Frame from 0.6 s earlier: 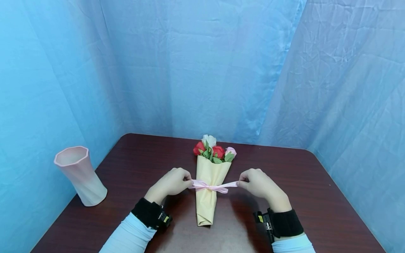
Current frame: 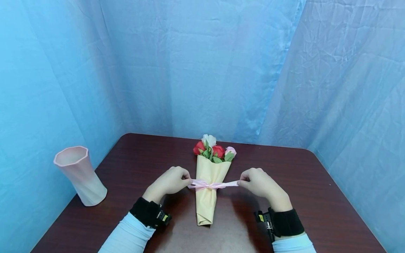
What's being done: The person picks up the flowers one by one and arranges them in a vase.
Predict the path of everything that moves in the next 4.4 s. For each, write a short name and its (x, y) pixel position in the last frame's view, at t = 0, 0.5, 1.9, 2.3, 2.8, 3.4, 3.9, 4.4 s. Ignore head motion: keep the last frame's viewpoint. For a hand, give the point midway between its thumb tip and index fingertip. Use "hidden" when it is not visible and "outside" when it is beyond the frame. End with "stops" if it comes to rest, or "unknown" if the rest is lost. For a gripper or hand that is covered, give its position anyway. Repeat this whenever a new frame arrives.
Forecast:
left hand: (192, 182) (190, 182) (185, 180) (184, 179) (182, 177) (178, 175) (175, 173) (171, 171)

